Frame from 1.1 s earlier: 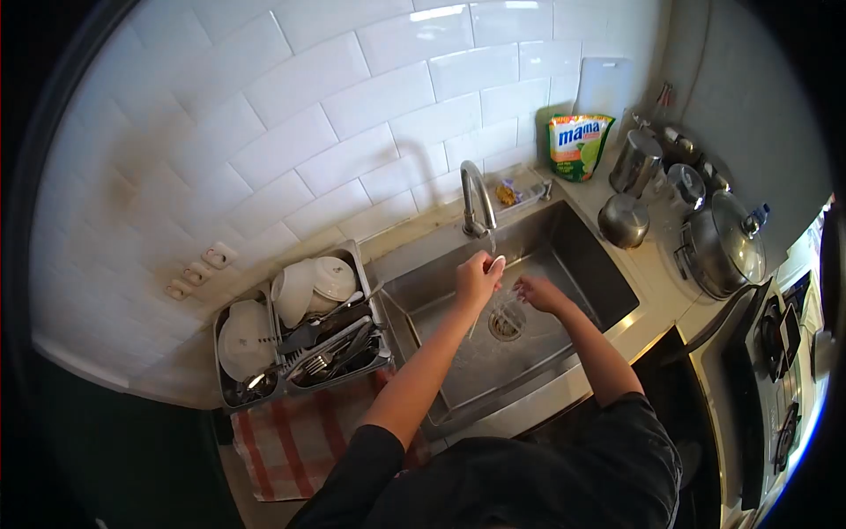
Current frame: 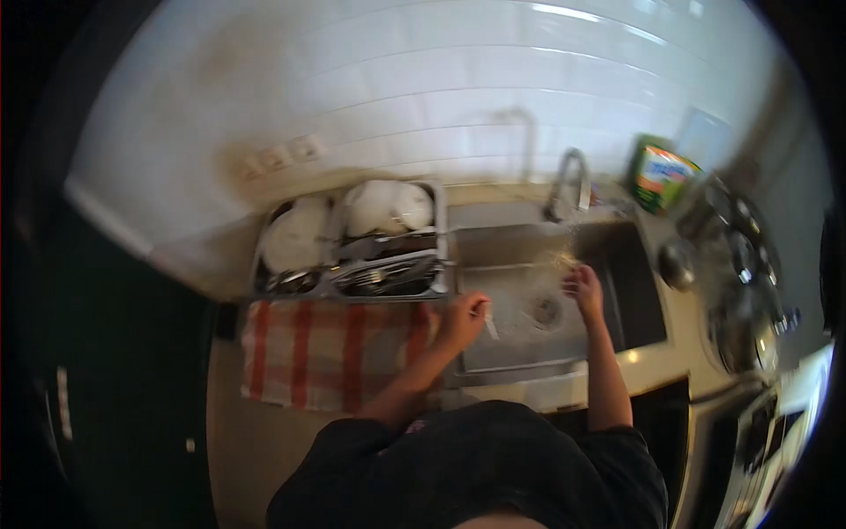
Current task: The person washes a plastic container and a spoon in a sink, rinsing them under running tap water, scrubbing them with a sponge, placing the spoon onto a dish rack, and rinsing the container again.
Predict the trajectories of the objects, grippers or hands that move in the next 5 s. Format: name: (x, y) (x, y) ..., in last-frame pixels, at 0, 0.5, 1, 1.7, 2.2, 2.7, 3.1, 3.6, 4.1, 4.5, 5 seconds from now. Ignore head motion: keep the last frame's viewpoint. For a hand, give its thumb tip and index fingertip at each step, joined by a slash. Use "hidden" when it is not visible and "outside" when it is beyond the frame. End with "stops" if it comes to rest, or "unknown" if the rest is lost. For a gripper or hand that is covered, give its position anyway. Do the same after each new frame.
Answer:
white plastic spoon: (488, 319) (401, 282) (340, 260) (378, 269) (383, 283) stops
clear plastic container lid: (545, 280) (531, 258) (527, 264) (538, 285) (550, 279) (552, 283) (541, 277) (569, 283) (554, 276) (573, 283) (548, 270)
left hand: (484, 306)/(484, 301) (384, 290)/(381, 284) (310, 264)/(307, 259) (361, 270)/(355, 259) (524, 269)/(519, 252) (526, 275)/(528, 277) (499, 268)/(506, 271) (541, 276)/(539, 280) (530, 259)/(528, 263) (538, 285)/(533, 284) (509, 259)/(507, 257)
right hand: (576, 271)/(571, 270) (553, 247)/(552, 247) (550, 249)/(550, 249) (577, 278)/(571, 275) (595, 280)/(589, 276) (587, 289)/(584, 286) (579, 288)/(580, 279) (605, 273)/(603, 274) (586, 279)/(583, 275) (612, 269)/(609, 265) (590, 283)/(587, 276)

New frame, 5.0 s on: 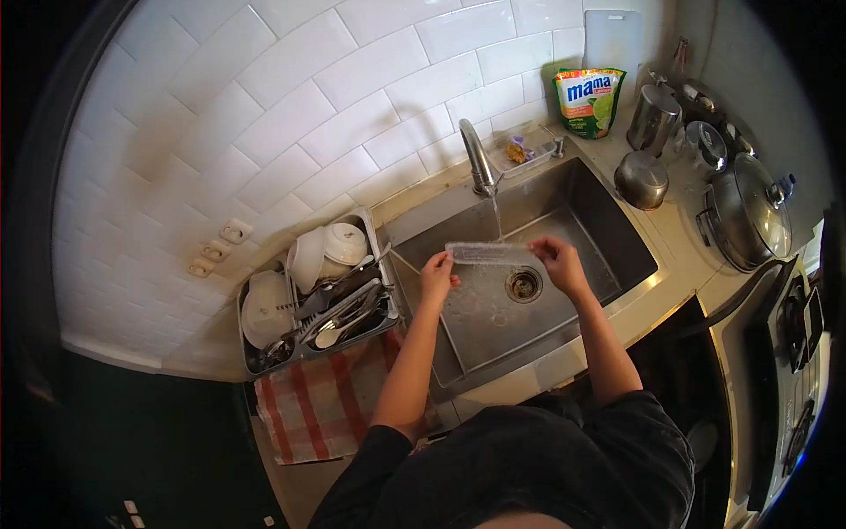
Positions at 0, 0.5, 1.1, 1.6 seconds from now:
clear plastic container lid: (492, 254) (512, 255) (489, 257) (505, 253)
left hand: (450, 258)/(450, 255) (471, 266)/(472, 256) (483, 261)/(481, 261) (510, 228)/(506, 227)
right hand: (538, 250)/(534, 244) (558, 268)/(556, 253) (497, 214)/(488, 225) (504, 189)/(495, 182)

